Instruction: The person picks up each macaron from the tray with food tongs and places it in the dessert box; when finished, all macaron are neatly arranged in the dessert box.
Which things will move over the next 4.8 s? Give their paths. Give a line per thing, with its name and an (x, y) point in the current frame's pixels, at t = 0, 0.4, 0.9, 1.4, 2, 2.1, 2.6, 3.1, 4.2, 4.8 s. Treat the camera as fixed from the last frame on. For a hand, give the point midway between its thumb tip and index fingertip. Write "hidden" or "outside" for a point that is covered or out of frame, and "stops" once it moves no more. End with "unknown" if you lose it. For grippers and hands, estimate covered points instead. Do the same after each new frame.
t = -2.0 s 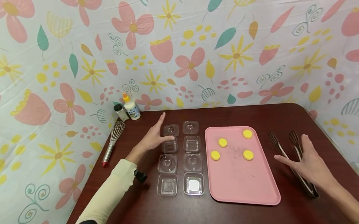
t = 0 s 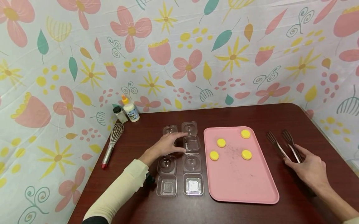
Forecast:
metal food tongs: (289, 155) (288, 153) (279, 144) (270, 143) (268, 144) (268, 144) (268, 143) (264, 138) (218, 140) (214, 142)
yellow macaron: (246, 134) (246, 134) (246, 134) (246, 134) (246, 134) (246, 134) (246, 134) (240, 128) (193, 138) (191, 143)
right hand: (297, 151) (295, 152) (287, 147) (276, 145) (273, 145) (273, 145) (273, 144) (267, 139) (214, 143) (212, 144)

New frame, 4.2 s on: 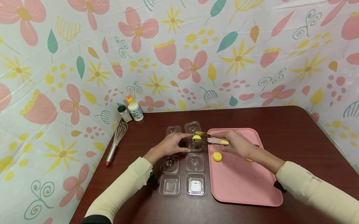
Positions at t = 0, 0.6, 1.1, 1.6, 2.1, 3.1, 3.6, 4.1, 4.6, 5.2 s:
metal food tongs: (222, 141) (218, 142) (217, 142) (224, 136) (236, 138) (252, 148) (252, 149) (252, 149) (252, 149) (248, 143)
yellow macaron: (224, 143) (224, 143) (224, 143) (224, 143) (224, 143) (224, 143) (224, 143) (225, 144) (225, 144) (220, 137)
left hand: (197, 143) (197, 143) (197, 143) (197, 142) (190, 138) (176, 142) (175, 144) stops
right hand: (217, 143) (215, 145) (216, 143) (225, 138) (237, 139) (250, 150) (250, 152) (250, 151) (251, 150) (248, 144)

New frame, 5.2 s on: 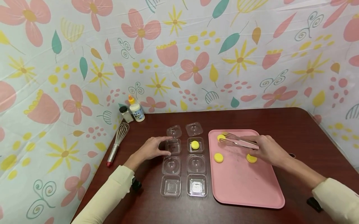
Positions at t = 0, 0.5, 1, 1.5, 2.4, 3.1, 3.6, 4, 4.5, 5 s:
metal food tongs: (250, 144) (226, 140) (202, 141) (196, 142) (197, 141) (214, 133) (233, 135) (245, 144) (251, 156) (251, 159)
yellow macaron: (222, 138) (198, 137) (176, 142) (173, 145) stops
left hand: (177, 146) (178, 146) (178, 146) (178, 146) (178, 146) (178, 146) (180, 143) (187, 147) (197, 165) (201, 181)
right hand: (250, 145) (223, 141) (203, 141) (196, 143) (198, 141) (215, 132) (235, 135) (243, 144) (248, 157) (248, 162)

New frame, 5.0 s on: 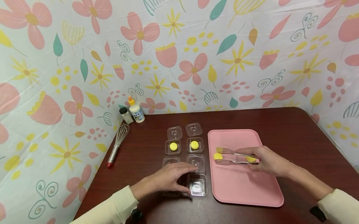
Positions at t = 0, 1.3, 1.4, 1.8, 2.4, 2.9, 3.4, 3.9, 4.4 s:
metal food tongs: (250, 159) (249, 158) (248, 158) (250, 154) (247, 153) (238, 166) (233, 175) stops
yellow macaron: (218, 157) (218, 157) (218, 157) (218, 153) (212, 152) (204, 170) (201, 182) (199, 183) (199, 185)
right hand: (247, 161) (245, 161) (244, 161) (246, 157) (243, 155) (235, 167) (231, 178) (228, 178) (228, 178)

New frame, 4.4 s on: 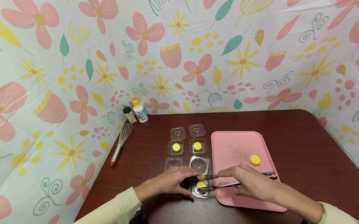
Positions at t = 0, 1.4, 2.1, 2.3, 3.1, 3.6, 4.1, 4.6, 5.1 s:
metal food tongs: (236, 180) (275, 161) (288, 166) (289, 166) (289, 166) (289, 166) (288, 164) (274, 161) (241, 170)
yellow macaron: (255, 160) (255, 160) (255, 160) (255, 160) (255, 160) (255, 160) (253, 157) (238, 156) (205, 172)
left hand: (203, 185) (188, 177) (179, 181) (178, 183) (178, 186) stops
right hand: (231, 182) (271, 162) (288, 165) (289, 166) (288, 167) (288, 166) (287, 164) (271, 163) (236, 172)

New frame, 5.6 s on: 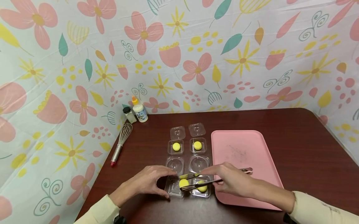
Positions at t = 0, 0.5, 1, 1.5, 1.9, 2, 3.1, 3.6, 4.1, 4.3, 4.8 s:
metal food tongs: (215, 177) (203, 177) (201, 178) (202, 178) (211, 171) (217, 168) (292, 140) (303, 148) (305, 157) stops
yellow macaron: (184, 184) (177, 186) stops
left hand: (179, 185) (179, 185) (179, 185) (179, 186) (179, 186) (179, 186) (177, 171) (177, 155) (179, 145) (180, 141) (186, 132)
right hand: (213, 179) (201, 181) (199, 183) (199, 182) (209, 171) (212, 168) (299, 141) (311, 147) (311, 149) stops

